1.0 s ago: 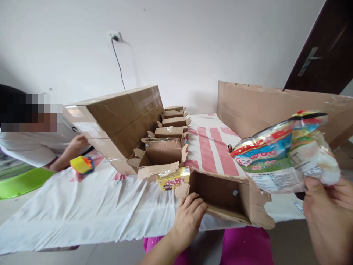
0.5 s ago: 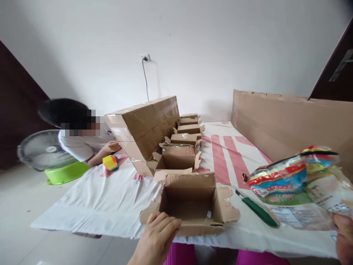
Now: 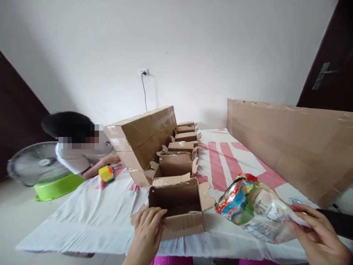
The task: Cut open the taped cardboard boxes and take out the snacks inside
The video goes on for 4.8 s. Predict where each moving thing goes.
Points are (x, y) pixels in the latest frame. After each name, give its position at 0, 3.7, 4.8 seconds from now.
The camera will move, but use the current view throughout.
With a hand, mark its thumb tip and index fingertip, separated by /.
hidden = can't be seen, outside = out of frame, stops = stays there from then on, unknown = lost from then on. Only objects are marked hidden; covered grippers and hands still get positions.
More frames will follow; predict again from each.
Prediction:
colorful clear snack bag: (256, 210) (154, 253) (158, 238)
small open cardboard box: (175, 207) (165, 209) (165, 200)
right hand: (288, 220)/(290, 216) (197, 241)/(199, 202) (188, 238)/(184, 204)

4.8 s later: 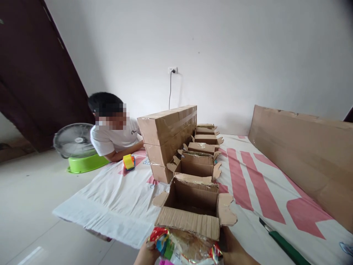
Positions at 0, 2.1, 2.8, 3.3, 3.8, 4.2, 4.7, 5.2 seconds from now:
colorful clear snack bag: (185, 248) (185, 195) (188, 196) stops
small open cardboard box: (194, 206) (192, 175) stops
small cardboard box with yellowish tape: hidden (143, 188) (117, 196) (160, 219) (219, 250) (247, 244) stops
left hand: (171, 236)/(169, 233) (170, 209)/(166, 203) (131, 189)/(109, 185) unknown
right hand: (219, 260)/(209, 214) (205, 220)/(209, 211) (215, 238)/(213, 237) (215, 242)/(215, 237) outside/(254, 227) outside/(282, 244) (304, 256)/(292, 243) outside/(284, 248)

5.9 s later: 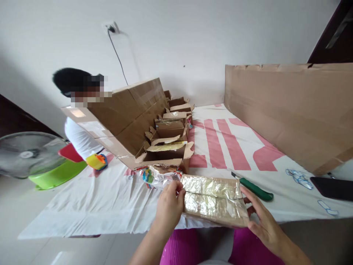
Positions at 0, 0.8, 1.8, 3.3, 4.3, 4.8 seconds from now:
small cardboard box with yellowish tape: (214, 200) (214, 201) (213, 200) (215, 196) (217, 204) (223, 211)
green utility knife: (254, 188) (254, 188) (227, 193) (250, 191) hidden hidden
left hand: (181, 190)/(182, 191) (191, 196)/(192, 188) (188, 199)/(192, 187) (201, 201)/(200, 193) (197, 207)/(196, 199) (201, 213)/(202, 203)
right hand: (248, 222)/(243, 189) (251, 213)/(243, 189) (247, 200)/(236, 188) (258, 195)/(247, 186) unknown

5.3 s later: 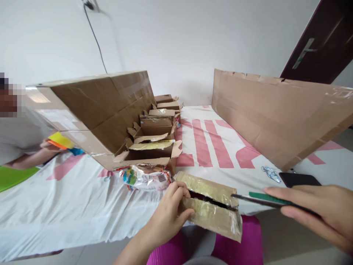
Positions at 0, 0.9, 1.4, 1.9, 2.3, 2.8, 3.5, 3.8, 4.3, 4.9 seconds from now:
small cardboard box with yellowish tape: (208, 206) (208, 210) (208, 204) (206, 206) (208, 209) (212, 210) (210, 194) (213, 201) (209, 198) (211, 205)
green utility knife: (268, 199) (254, 195) (254, 195) (254, 195) (254, 195) (254, 195) (254, 195) (254, 195) (254, 195) hidden
left hand: (189, 207)/(189, 201) (187, 216)/(197, 216) (190, 203)/(187, 195) (186, 203)/(177, 176) (185, 232)/(179, 178) (189, 231)/(180, 178) (194, 223)/(183, 180) (190, 236)/(179, 188) (195, 235)/(180, 196) (198, 243)/(185, 209)
right hand: (278, 205)/(263, 191) (238, 212)/(226, 208) (220, 210)/(214, 193) (221, 211)/(218, 186) (233, 200)/(242, 210) (245, 251)/(229, 191) (242, 206)/(238, 179) (242, 235)/(245, 193) (240, 218)/(242, 190) (227, 207)/(211, 193)

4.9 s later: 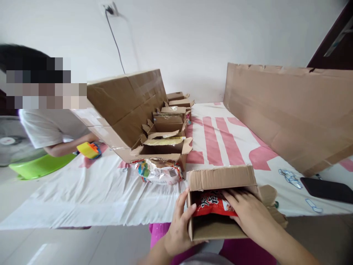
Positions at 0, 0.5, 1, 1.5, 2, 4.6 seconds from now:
small cardboard box with yellowish tape: (221, 204) (214, 191) (215, 187) (216, 185) (219, 165) (162, 159)
red snack bag: (215, 205) (277, 188) (280, 180) (279, 183) (226, 210) (243, 225)
left hand: (207, 240)/(195, 205) (201, 223)/(188, 191) (201, 213)/(190, 179) (199, 207)/(190, 177) (212, 214)/(215, 176) (155, 170)/(164, 178)
right hand: (237, 208)/(221, 192) (269, 200)/(263, 195) (271, 195)/(270, 186) (272, 196)/(268, 185) (244, 206)/(232, 199) (256, 222)/(240, 206)

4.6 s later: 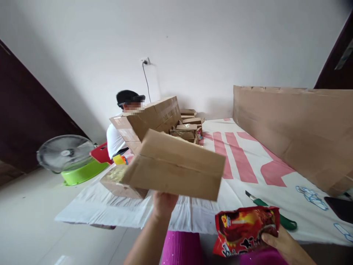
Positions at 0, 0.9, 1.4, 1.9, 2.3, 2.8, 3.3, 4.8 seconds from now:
small cardboard box with yellowish tape: (176, 166) (231, 170) (234, 178) (233, 179) (234, 182) (235, 183) (233, 182) (226, 179)
red snack bag: (247, 230) (216, 213) (231, 217) stops
left hand: (172, 175)/(178, 182) (213, 178)/(221, 172) (221, 192)/(232, 193) (221, 198)/(230, 197) (221, 197)/(231, 199) (219, 193)/(228, 197) (218, 191)/(225, 195) (218, 193)/(222, 195)
right hand: (263, 231)/(249, 218) (236, 206)/(237, 200) (277, 199)/(274, 193) (267, 203)/(268, 201) (269, 206)/(271, 204) (266, 208)/(268, 209) (262, 206)/(264, 210) (348, 220)/(351, 220)

